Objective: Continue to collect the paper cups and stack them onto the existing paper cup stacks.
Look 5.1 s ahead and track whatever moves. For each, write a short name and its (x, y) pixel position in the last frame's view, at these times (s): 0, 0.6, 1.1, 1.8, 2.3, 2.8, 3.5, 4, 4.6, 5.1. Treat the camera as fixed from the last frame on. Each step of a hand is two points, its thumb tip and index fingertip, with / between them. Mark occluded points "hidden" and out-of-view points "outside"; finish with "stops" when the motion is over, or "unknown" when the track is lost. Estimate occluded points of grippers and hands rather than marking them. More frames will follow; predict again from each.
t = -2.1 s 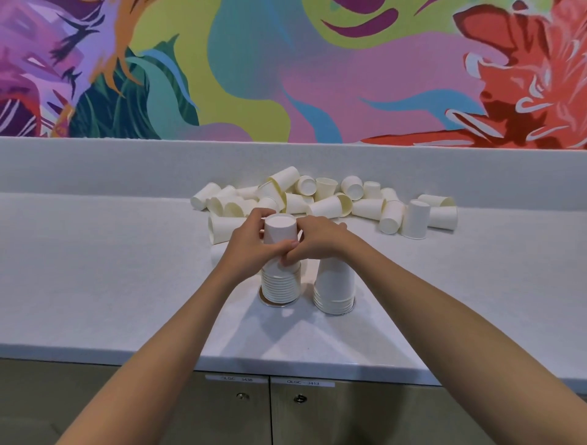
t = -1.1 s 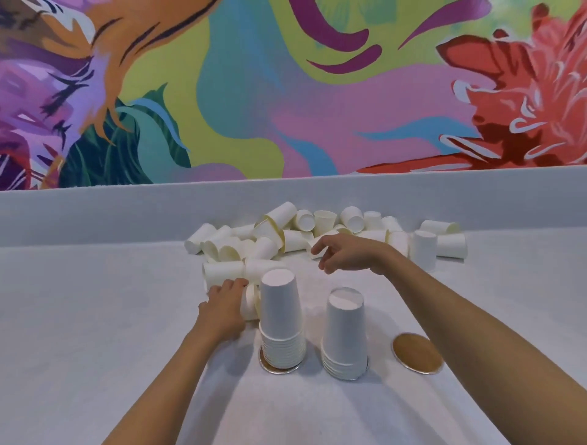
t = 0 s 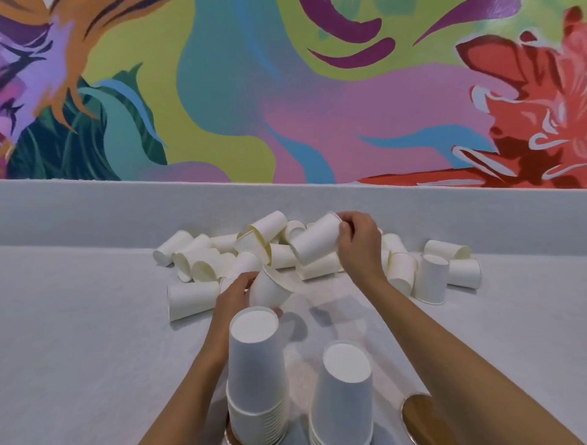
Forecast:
white paper cup: (270, 289) (242, 274) (229, 271) (245, 279) (252, 283) (252, 289) (260, 283) (259, 284) (255, 282) (254, 279)
white paper cup: (316, 239) (246, 255) hidden hidden hidden hidden hidden hidden hidden hidden
white paper cup: (245, 295) (245, 295) (245, 295) (289, 298) (299, 237) (257, 264) hidden hidden hidden hidden
white paper cup: (318, 267) (318, 267) (318, 267) (318, 267) (318, 267) (318, 267) (318, 269) (274, 232) (258, 263) hidden
white paper cup: (283, 256) (283, 256) (283, 256) (283, 256) (283, 256) (283, 256) (283, 256) (283, 256) (283, 256) (299, 290)
left hand: (283, 309)/(262, 274) (262, 283)/(231, 257) (249, 281)/(217, 254) (262, 292)/(235, 265) (270, 299)/(244, 270) (273, 294)/(246, 272) (277, 296)/(252, 271) (277, 297)/(253, 276) (274, 292)/(247, 271) (272, 292)/(246, 269)
right hand: (345, 221)/(337, 216) (274, 255)/(264, 251) (248, 304)/(248, 261) (278, 309)/(289, 257) (289, 233)/(313, 214) (256, 269)/(263, 252) (325, 270)/(341, 257) (298, 221)/(293, 218) (287, 259)/(264, 255) (308, 306)/(284, 268)

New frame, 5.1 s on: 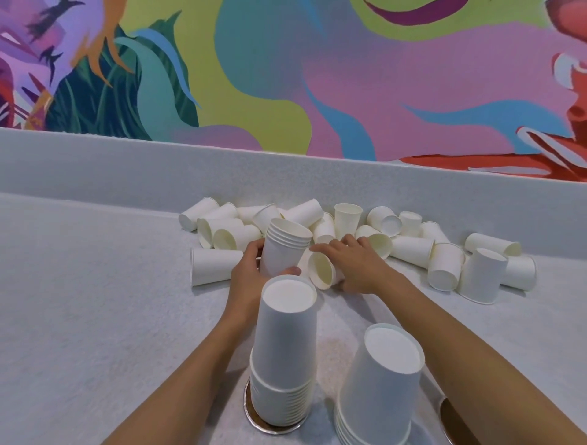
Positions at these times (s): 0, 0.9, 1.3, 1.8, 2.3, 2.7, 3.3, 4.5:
white paper cup: (283, 250) (286, 251) (292, 250) (294, 250) (300, 255) (289, 255) (294, 251) (422, 299)
white paper cup: (327, 269) (293, 229) hidden hidden hidden hidden hidden hidden
white paper cup: (375, 242) (375, 242) (375, 242) (371, 239) (356, 203) (319, 216) hidden hidden
left hand: (302, 266)/(276, 238) (306, 268)/(280, 240) (310, 271)/(284, 245) (309, 274)/(287, 251) (311, 278)/(290, 249) (306, 271)/(280, 247) (296, 256)/(269, 230) (454, 286)/(441, 232)
right hand: (335, 287)/(313, 244) (294, 218)/(291, 219) (355, 230)/(360, 229) (356, 235)/(355, 246) (375, 206)/(365, 185) (336, 207)/(316, 188) (312, 264)/(305, 219) (385, 346)/(399, 274)

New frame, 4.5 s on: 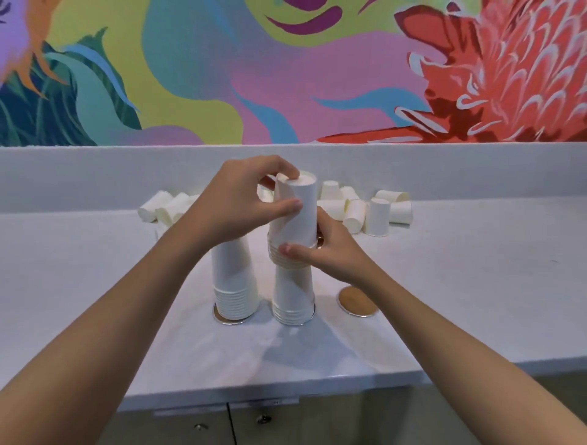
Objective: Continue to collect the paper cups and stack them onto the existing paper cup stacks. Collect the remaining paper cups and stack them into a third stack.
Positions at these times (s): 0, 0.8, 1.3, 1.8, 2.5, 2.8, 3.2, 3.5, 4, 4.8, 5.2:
stack of white paper cups: (293, 289) (294, 279) (297, 276) (295, 278) (303, 282) stops
white paper cup: (294, 216) (295, 260) (299, 256) (296, 260) hidden hidden hidden hidden hidden hidden hidden
white paper cup: (177, 239) (177, 239) (177, 239) (177, 239) (177, 239) (177, 239) (192, 239) (245, 208) (275, 211) (288, 210) (281, 218)
white paper cup: (225, 201) (225, 201) (225, 201) (225, 201) (225, 201) (225, 201) (225, 201) (225, 201) (232, 210) (251, 210) (268, 212)
left hand: (299, 202)/(295, 178) (302, 247)/(301, 224) (305, 244)/(304, 220) (304, 248)/(301, 225) (228, 222)/(219, 209) (211, 239)/(205, 224) (214, 232)/(209, 215) (258, 201)/(244, 182) (245, 204)/(216, 199) (251, 229)/(240, 219) (274, 228)/(263, 222)
right hand: (279, 243)/(291, 210) (280, 287)/(295, 251) (284, 284)/(299, 248) (283, 289)/(297, 255) (323, 201)/(325, 208) (303, 225)/(307, 221) (285, 229)/(287, 225) (265, 221)/(269, 209) (261, 215)/(273, 201) (283, 231)/(293, 206) (290, 234)/(280, 199)

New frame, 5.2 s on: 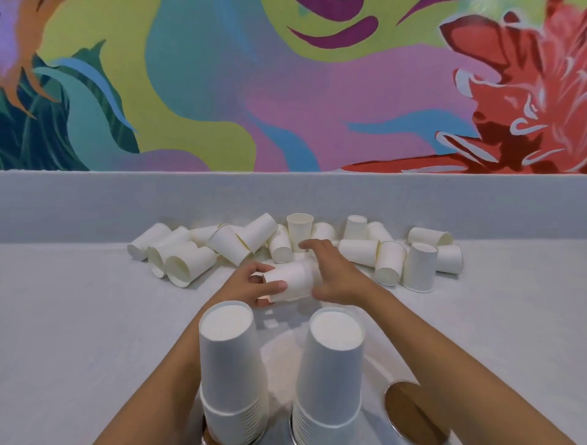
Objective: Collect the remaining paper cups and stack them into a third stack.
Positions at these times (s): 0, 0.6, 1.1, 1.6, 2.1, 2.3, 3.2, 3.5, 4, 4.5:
white paper cup: (287, 282) (294, 270) (292, 271) (291, 271) (293, 272) (291, 270) (274, 258) (278, 260) (279, 260) (287, 259)
white paper cup: (390, 263) (392, 261) (377, 255) (377, 255) (367, 236) (335, 231) hidden hidden hidden hidden
white paper cup: (359, 251) (359, 251) (359, 251) (359, 251) (359, 251) (355, 251) (340, 252) (334, 237) (297, 242) hidden
left hand: (291, 288)/(276, 275) (288, 283)/(275, 272) (283, 282)/(274, 272) (280, 282)/(273, 271) (280, 282)/(275, 272) (280, 280)/(273, 271) (267, 267)/(257, 260) (272, 269)/(259, 260) (275, 269)/(264, 263) (278, 265)/(267, 260)
right hand: (311, 293)/(300, 245) (367, 262)/(377, 245) (361, 249)/(381, 237) (359, 264)/(377, 233) (347, 238)/(379, 216) (321, 227)/(355, 218) (350, 256)/(374, 248) (356, 240)/(361, 225) (312, 238)/(300, 230) (383, 246)/(403, 223)

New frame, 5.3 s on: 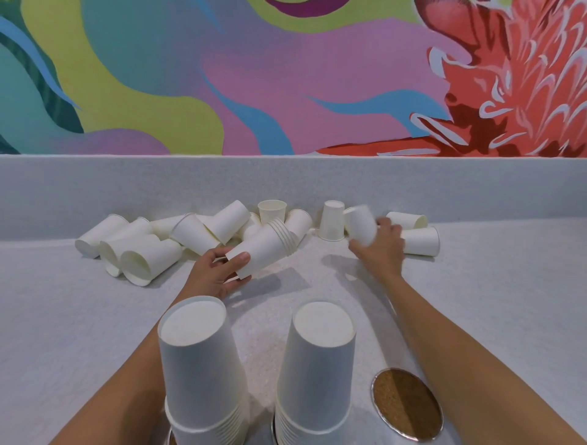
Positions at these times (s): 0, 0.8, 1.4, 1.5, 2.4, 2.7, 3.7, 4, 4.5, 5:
white paper cup: (261, 248) (260, 256) (260, 257) (260, 256) (259, 256) (259, 256) (243, 235) (241, 230) (241, 221) (259, 232)
white paper cup: (362, 227) (285, 242) hidden hidden hidden hidden hidden hidden hidden hidden
white paper cup: (420, 241) (420, 241) (420, 241) (430, 242) (391, 241) (343, 196) (248, 212) hidden hidden hidden
white paper cup: (358, 223) (358, 223) (358, 223) (358, 223) (358, 223) (358, 223) (358, 223) (358, 223) (352, 221) (356, 235)
left hand: (247, 255)/(239, 249) (254, 262)/(244, 254) (267, 273)/(245, 249) (267, 274)/(246, 249) (266, 274)/(244, 250) (262, 273)/(244, 250) (252, 256)/(231, 236) (246, 250)/(225, 231) (245, 242)/(227, 225) (262, 252)/(244, 232)
right hand: (351, 241)/(376, 225) (273, 246)/(283, 198) (351, 228)/(366, 205) (387, 233)/(407, 218) (400, 246)/(419, 238) (361, 200)/(364, 183) (267, 213)/(253, 200) (337, 228)/(335, 219) (347, 232)/(370, 219) (350, 242)/(384, 234)

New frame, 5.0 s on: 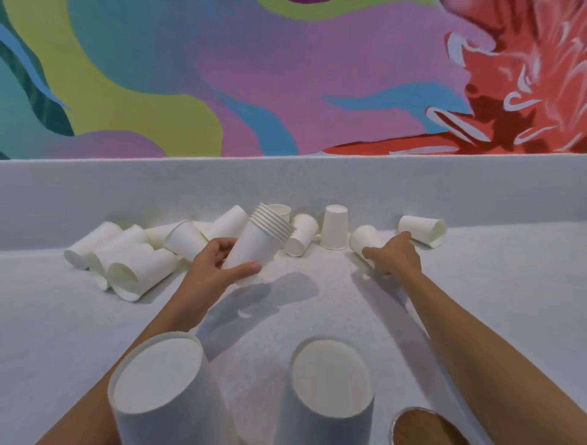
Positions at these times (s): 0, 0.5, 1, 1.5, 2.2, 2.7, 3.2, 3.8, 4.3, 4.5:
white paper cup: (258, 242) (263, 247) (265, 249) (242, 231) (240, 235) (254, 245) (256, 243) (269, 217) (399, 223) (454, 308)
white paper cup: (368, 244) (361, 247) (322, 190) (250, 196) hidden hidden hidden hidden hidden hidden
white paper cup: (301, 234) (301, 234) (301, 234) (301, 234) (290, 235) (288, 189) (284, 198) hidden hidden hidden
left hand: (260, 266)/(242, 242) (270, 269)/(249, 244) (270, 272)/(254, 246) (250, 250)/(229, 236) (242, 256)/(224, 240) (261, 268)/(241, 248) (254, 267)/(239, 248) (256, 215)/(244, 196) (454, 181)/(406, 130) (532, 257)/(487, 188)
right hand: (360, 251)/(398, 241) (348, 257)/(368, 228) (307, 183)/(345, 174) (291, 205)/(308, 186) (279, 245)/(296, 208) (270, 197)/(297, 160) (271, 197)/(284, 178) (302, 232)/(293, 208) (373, 266)/(390, 221) (426, 345)/(432, 291)

